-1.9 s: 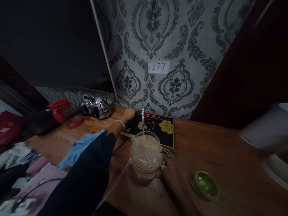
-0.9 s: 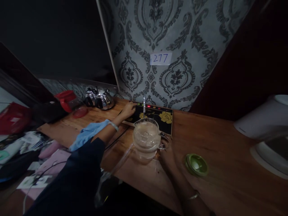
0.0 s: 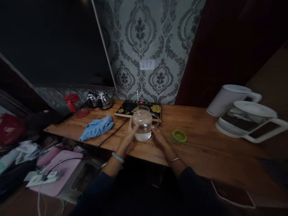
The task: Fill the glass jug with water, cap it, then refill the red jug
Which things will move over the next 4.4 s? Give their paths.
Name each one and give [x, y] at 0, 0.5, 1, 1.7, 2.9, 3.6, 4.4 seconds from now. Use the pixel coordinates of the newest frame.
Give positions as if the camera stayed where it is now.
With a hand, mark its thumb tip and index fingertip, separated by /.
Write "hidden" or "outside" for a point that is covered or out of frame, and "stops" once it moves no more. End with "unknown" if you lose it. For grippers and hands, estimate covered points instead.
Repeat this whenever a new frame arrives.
green round lid: [179, 137] [179, 137] [179, 135] [162, 154] [143, 109] stops
left hand: [138, 124]/[135, 114] [138, 126]/[138, 117] [134, 135]/[134, 134] [151, 151]/[155, 146] [136, 106]/[139, 106] [138, 107]/[142, 107] [137, 107]/[142, 106]
right hand: [152, 127]/[148, 129] [163, 134]/[160, 133] [180, 140]/[178, 138] [171, 145]/[163, 143] [141, 115]/[143, 104] [141, 115]/[138, 107] [141, 116]/[139, 108]

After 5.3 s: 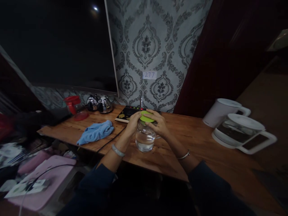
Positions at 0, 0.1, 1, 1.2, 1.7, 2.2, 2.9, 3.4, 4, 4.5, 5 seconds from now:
green round lid: [147, 116] [147, 116] [151, 113] [152, 112] [153, 119] [155, 119] [156, 126] [159, 128] [157, 125] [160, 127] [159, 119]
left hand: [142, 115]/[145, 113] [143, 115]/[146, 113] [138, 110]/[146, 113] [142, 113]/[143, 109] [148, 119]/[148, 119] [148, 121]/[145, 121] [153, 124]/[151, 122] [157, 127]/[155, 123] [151, 119]/[148, 117] [162, 135]/[154, 113] [149, 124]/[147, 109]
right hand: [146, 123]/[143, 115] [145, 123]/[143, 115] [150, 116]/[148, 110] [155, 111]/[151, 107] [164, 112]/[153, 114] [166, 123]/[164, 119] [164, 125]/[161, 120] [167, 125]/[162, 121] [172, 119]/[156, 115] [171, 118]/[158, 112] [161, 117]/[158, 105]

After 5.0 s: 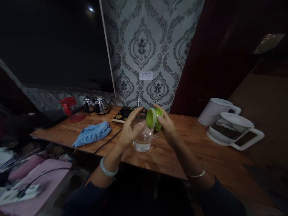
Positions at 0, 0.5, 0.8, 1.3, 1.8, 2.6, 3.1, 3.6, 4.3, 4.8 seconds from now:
clear glass jug: [143, 137] [143, 137] [143, 137] [143, 137] [143, 137] [143, 137] [143, 135] [149, 137] [180, 133] [188, 124]
green round lid: [154, 119] [144, 115] [143, 118] [144, 118] [142, 120] [143, 121] [143, 120] [146, 121] [179, 119] [188, 112]
left hand: [145, 123]/[143, 109] [134, 118]/[133, 114] [134, 117]/[135, 113] [140, 113]/[141, 111] [138, 117]/[140, 114] [138, 118]/[141, 114] [137, 134]/[134, 125] [147, 146]/[139, 134] [177, 144]/[168, 128] [185, 134]/[178, 123]
right hand: [156, 117]/[154, 105] [140, 120]/[140, 105] [139, 125]/[136, 110] [138, 125]/[136, 110] [136, 126]/[135, 113] [137, 126]/[137, 115] [156, 124]/[154, 128] [163, 127]/[162, 134] [200, 135]/[198, 135] [183, 143]/[179, 137]

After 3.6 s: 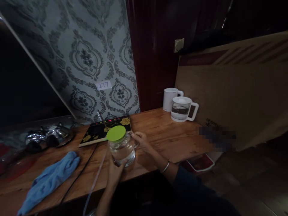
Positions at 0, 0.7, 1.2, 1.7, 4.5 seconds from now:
clear glass jug: [122, 149] [148, 131] [153, 119] [154, 114] [156, 102]
green round lid: [116, 133] [148, 116] [154, 106] [154, 102] [157, 92]
left hand: [126, 158]/[115, 149] [151, 141]/[141, 130] [156, 129]/[148, 121] [155, 123]/[150, 117] unknown
right hand: [131, 134]/[134, 140] [164, 126]/[163, 126] [156, 138]/[152, 134] [153, 130]/[151, 127] [156, 115]/[153, 110]

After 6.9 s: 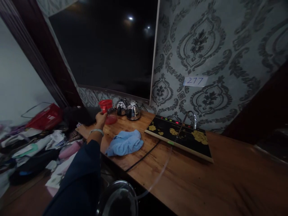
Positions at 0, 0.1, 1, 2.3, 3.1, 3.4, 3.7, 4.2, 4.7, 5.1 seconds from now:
glass jug with red rim and handle: [108, 112] [108, 112] [110, 125] [209, 200] [211, 192] [208, 188] [210, 181] [204, 176] [198, 162] [195, 159]
red round lid: [105, 103] [105, 103] [108, 109] [203, 162] [242, 167] [261, 184] [267, 201] [255, 198] [258, 202] [258, 202]
left hand: [107, 114]/[106, 113] [107, 113]/[106, 114] [102, 118]/[96, 125] [201, 175]/[190, 181] [197, 174]/[187, 180] [195, 175]/[188, 181] [201, 175]/[195, 183] [191, 178]/[189, 170] [193, 187]/[184, 166] [184, 170]/[176, 152]

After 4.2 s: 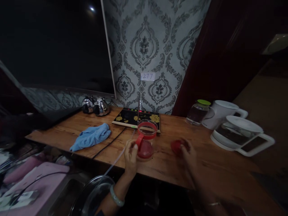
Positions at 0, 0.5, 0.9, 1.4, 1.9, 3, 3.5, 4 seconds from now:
glass jug with red rim and handle: [146, 141] [146, 136] [146, 135] [143, 134] [142, 134] stops
left hand: [136, 144]/[138, 141] [142, 152]/[138, 141] [140, 144]/[136, 134] [141, 152]/[133, 141] [124, 125]/[122, 117] unknown
right hand: [180, 145]/[181, 139] [153, 148]/[157, 134] [149, 150]/[157, 134] [150, 138]/[150, 129] [151, 138]/[150, 131] stops

